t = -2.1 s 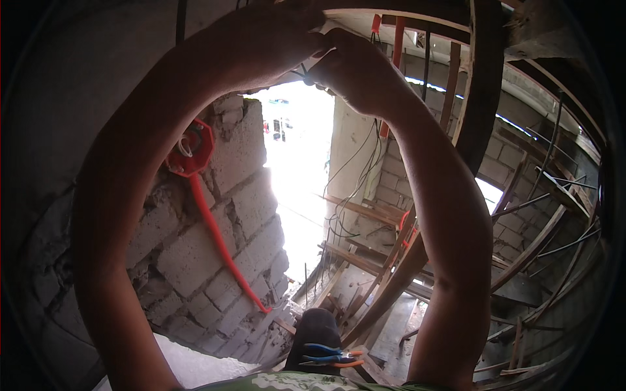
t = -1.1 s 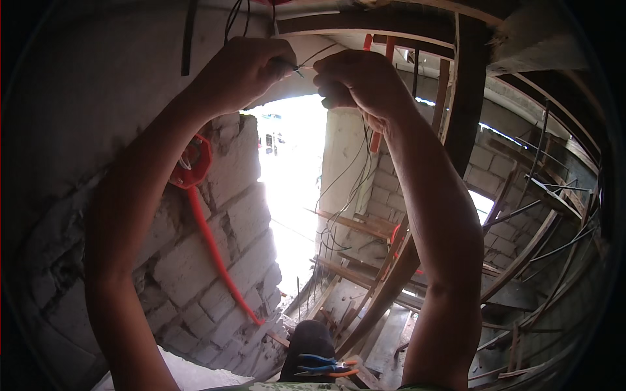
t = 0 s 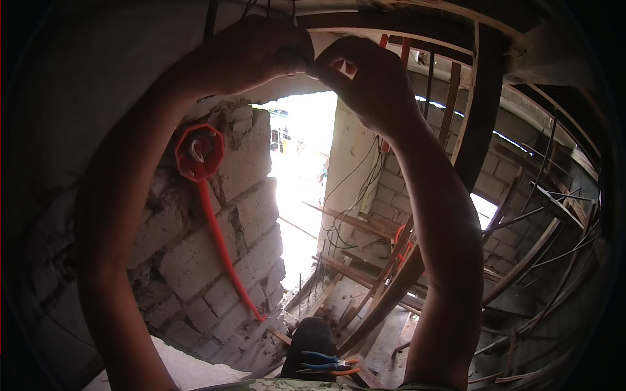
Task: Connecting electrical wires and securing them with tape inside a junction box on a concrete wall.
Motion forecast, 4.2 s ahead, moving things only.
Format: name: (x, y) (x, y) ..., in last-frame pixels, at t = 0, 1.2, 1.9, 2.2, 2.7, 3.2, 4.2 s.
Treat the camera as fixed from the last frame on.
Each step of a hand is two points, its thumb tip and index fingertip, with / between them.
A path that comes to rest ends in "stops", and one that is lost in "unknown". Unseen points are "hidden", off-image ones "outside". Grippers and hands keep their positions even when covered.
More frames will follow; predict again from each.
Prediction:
left hand: (303, 66)/(302, 62) (298, 73)/(291, 73) (302, 62)/(299, 53) (304, 64)/(299, 61) (300, 77)/(294, 74) (297, 73)/(298, 64) (286, 62)/(283, 58)
right hand: (312, 71)/(322, 66) (318, 79)/(317, 67) (331, 62)/(328, 65) (319, 61)/(322, 50) (311, 92)/(320, 82) (316, 76)/(314, 83) (323, 66)/(311, 75)

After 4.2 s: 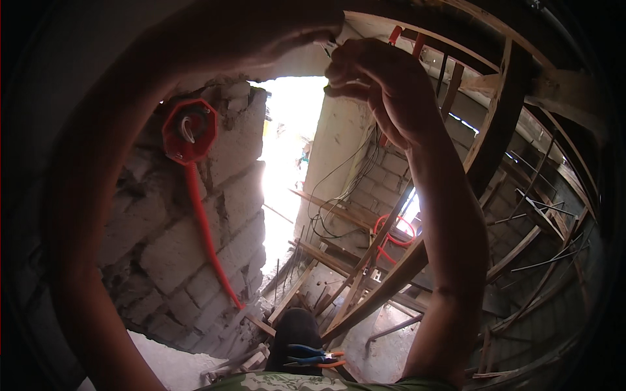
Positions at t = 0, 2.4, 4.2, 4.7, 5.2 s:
orange-handled long-nose pliers: (322, 362) (322, 362) (318, 362) (311, 358) (325, 342)
right hand: (356, 50)/(338, 57) (334, 339)/(334, 334) (320, 374)/(325, 363) (315, 375)/(324, 363) (331, 354)/(327, 350)

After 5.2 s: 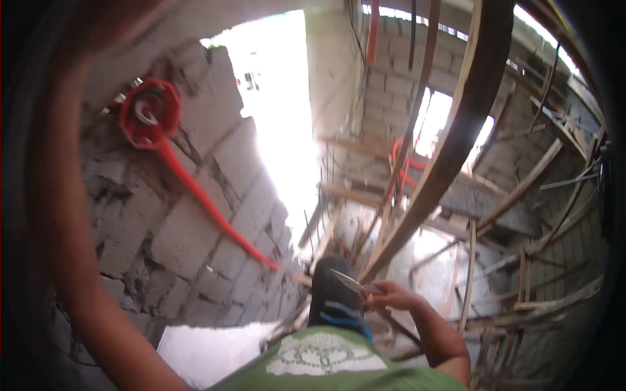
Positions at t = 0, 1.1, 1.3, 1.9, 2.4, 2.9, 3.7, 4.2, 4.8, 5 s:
orange-handled long-nose pliers: (362, 288) outside outside outside (341, 33) hidden outside outside outside outside
right hand: (370, 301)/(366, 297) (488, 39)/outside (463, 33)/outside (446, 47)/(438, 16) (392, 115)/(372, 103) unknown

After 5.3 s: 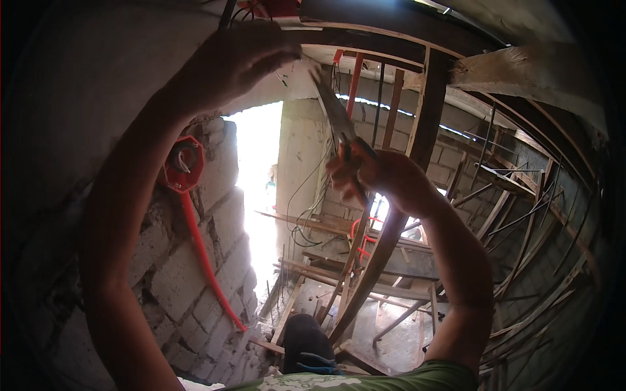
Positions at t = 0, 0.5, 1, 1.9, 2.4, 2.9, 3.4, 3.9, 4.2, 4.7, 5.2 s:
orange-handled long-nose pliers: (342, 129) (349, 68) (336, 116) (331, 72) (336, 66) (321, 123) (318, 87) (319, 81) (327, 110) (336, 89) (327, 67)
bunch of electrical wires with stripped ends: (300, 56) (294, 39) (303, 54) (292, 23) (293, 21) (300, 53) (300, 29) (303, 26) (302, 49) (298, 23) (292, 14)
left hand: (291, 64)/(299, 52) (287, 44)/(294, 47) (286, 69)/(297, 57) (284, 27)/(284, 41) (292, 39)/(292, 53) (282, 68)/(294, 55) (286, 36)/(293, 39) (287, 39)/(298, 31) (278, 67)/(291, 54) (288, 32)/(293, 40) (277, 18)/(290, 27)
right hand: (365, 158)/(348, 179) (358, 101)/(363, 73) (339, 150)/(335, 156) (328, 109)/(336, 79) (334, 99)/(343, 74) (328, 153)/(306, 169) (303, 123)/(313, 97) (302, 116)/(304, 104) (323, 151)/(322, 159) (325, 130)/(333, 100) (320, 104)/(330, 76)

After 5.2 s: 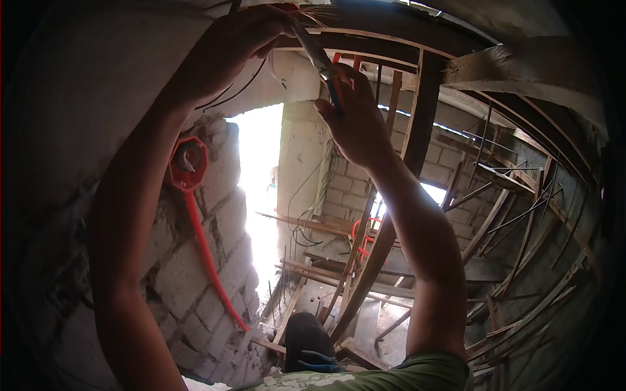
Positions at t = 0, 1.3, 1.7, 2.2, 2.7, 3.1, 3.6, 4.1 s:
orange-handled long-nose pliers: (324, 68) (335, 100) (327, 62) (332, 94) (326, 93) (327, 68) (314, 99) (320, 71)
bunch of electrical wires with stripped ends: (290, 19) (296, 28) (297, 23) (304, 37) (301, 39) (296, 31) (296, 35) (292, 29)
left hand: (275, 23)/(287, 31) (286, 43)/(286, 47) (285, 33)/(289, 44) (286, 61)/(289, 49) (292, 56)/(292, 49) (293, 46)/(288, 57) (282, 60)/(283, 48) (281, 39)/(287, 44)
right hand: (318, 105)/(327, 78) (322, 138)/(327, 114) (318, 101)/(329, 71) (321, 127)/(330, 134) (313, 129)/(319, 108) (318, 100)/(328, 75) (311, 131)/(306, 140) (308, 112)/(304, 100)

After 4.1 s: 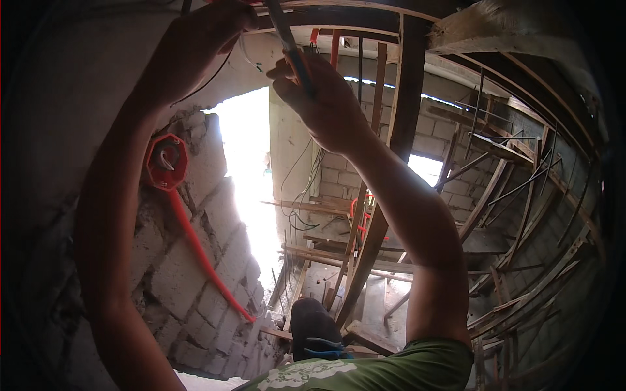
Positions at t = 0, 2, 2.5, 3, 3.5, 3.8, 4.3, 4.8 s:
orange-handled long-nose pliers: (290, 47) hidden hidden hidden (300, 38) (301, 40) (292, 53) (298, 65)
bunch of electrical wires with stripped ends: (254, 8) hidden hidden hidden (253, 6) (250, 12) (247, 25) (250, 33)
right hand: (280, 92)/(275, 80) (341, 92)/(339, 103) unknown

